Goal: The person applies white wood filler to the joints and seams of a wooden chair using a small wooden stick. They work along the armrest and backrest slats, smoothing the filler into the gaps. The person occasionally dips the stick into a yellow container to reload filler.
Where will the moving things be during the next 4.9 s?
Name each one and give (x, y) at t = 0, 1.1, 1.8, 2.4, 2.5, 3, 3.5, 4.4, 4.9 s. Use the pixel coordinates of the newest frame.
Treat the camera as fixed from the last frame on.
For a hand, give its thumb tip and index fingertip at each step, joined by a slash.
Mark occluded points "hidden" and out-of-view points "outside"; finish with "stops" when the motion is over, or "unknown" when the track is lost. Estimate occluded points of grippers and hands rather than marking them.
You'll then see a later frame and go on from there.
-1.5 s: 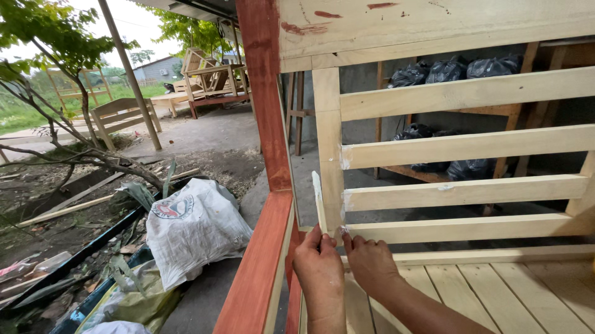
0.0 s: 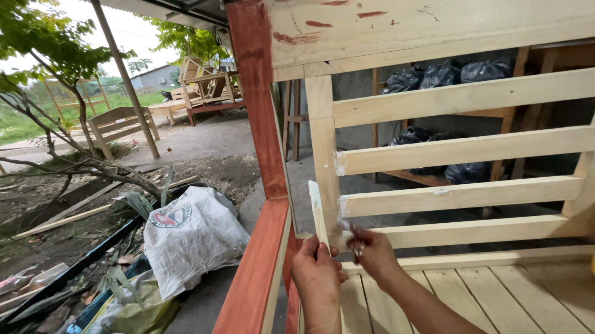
small wooden stick: (320, 223) (331, 221) (340, 218) (350, 224) (347, 226) (323, 227) stops
left hand: (322, 245)/(326, 232) (339, 245)/(333, 232) (342, 248)/(329, 233) (347, 253)/(335, 241) (346, 252)/(333, 240) (324, 249)/(316, 241) (324, 248)/(317, 237) (324, 246)/(317, 236) (323, 251)/(322, 242)
right hand: (349, 238)/(343, 234) (326, 221)/(325, 207) (338, 220)/(335, 189) (350, 219)/(350, 190) (348, 220)/(352, 193) (358, 266)/(348, 235) (354, 272)/(333, 239) (352, 275)/(334, 241) (337, 276)/(336, 245)

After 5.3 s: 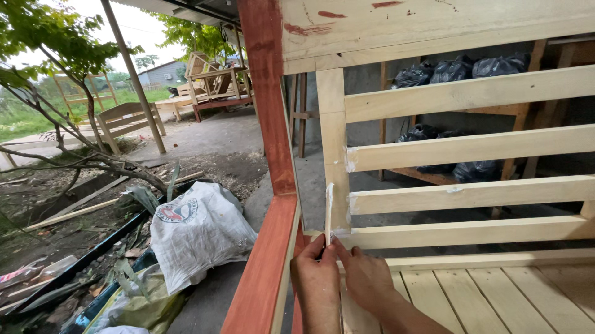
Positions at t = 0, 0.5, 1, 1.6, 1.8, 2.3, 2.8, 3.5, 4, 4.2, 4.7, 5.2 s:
small wooden stick: (328, 222) (327, 221) (328, 220) (329, 221) (328, 221) (331, 220) (331, 221) (336, 220) (334, 220) (335, 220) (342, 220) (390, 234)
left hand: (331, 244)/(327, 234) (330, 247)/(324, 236) (331, 248)/(323, 236) (332, 244)/(327, 232) (331, 246)/(330, 235) (331, 247)/(325, 236) (333, 245)/(328, 233) (335, 248)/(326, 234) (334, 246)/(326, 235) (335, 243)/(328, 232) (342, 244)/(335, 234) (382, 252)/(381, 251)
right hand: (352, 274)/(337, 239) (357, 282)/(351, 238) (356, 277)/(345, 234) (341, 263)/(340, 250) (344, 272)/(343, 264) (324, 280)/(329, 274) (321, 274)/(326, 272) (317, 249)/(313, 253) (319, 276)/(324, 277) (332, 286)/(336, 286) (344, 284)/(349, 283) (448, 245)/(435, 230)

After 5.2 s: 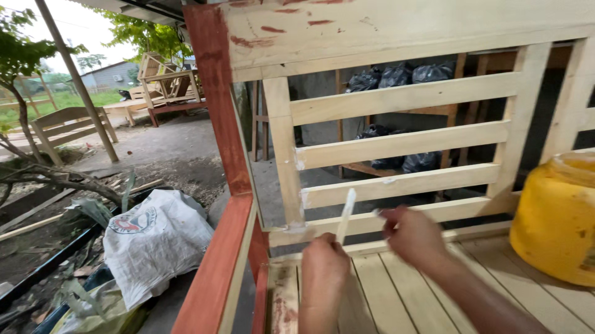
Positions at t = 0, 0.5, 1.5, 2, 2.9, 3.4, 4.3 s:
small wooden stick: (343, 225) (423, 215) (429, 136) (447, 109) (448, 124) (406, 150) (419, 190)
left hand: (336, 242)/(336, 242) (408, 241)/(409, 234) (538, 170)/(528, 164) (516, 181)/(505, 177) (523, 191)/(509, 184) (468, 147)/(461, 148) (410, 207)/(409, 200)
right hand: (393, 231)/(382, 219) (488, 199)/(481, 182) (571, 151)/(548, 142) (579, 144)/(568, 132) (573, 171)/(558, 157) (551, 168)/(536, 152) (476, 160)/(463, 153)

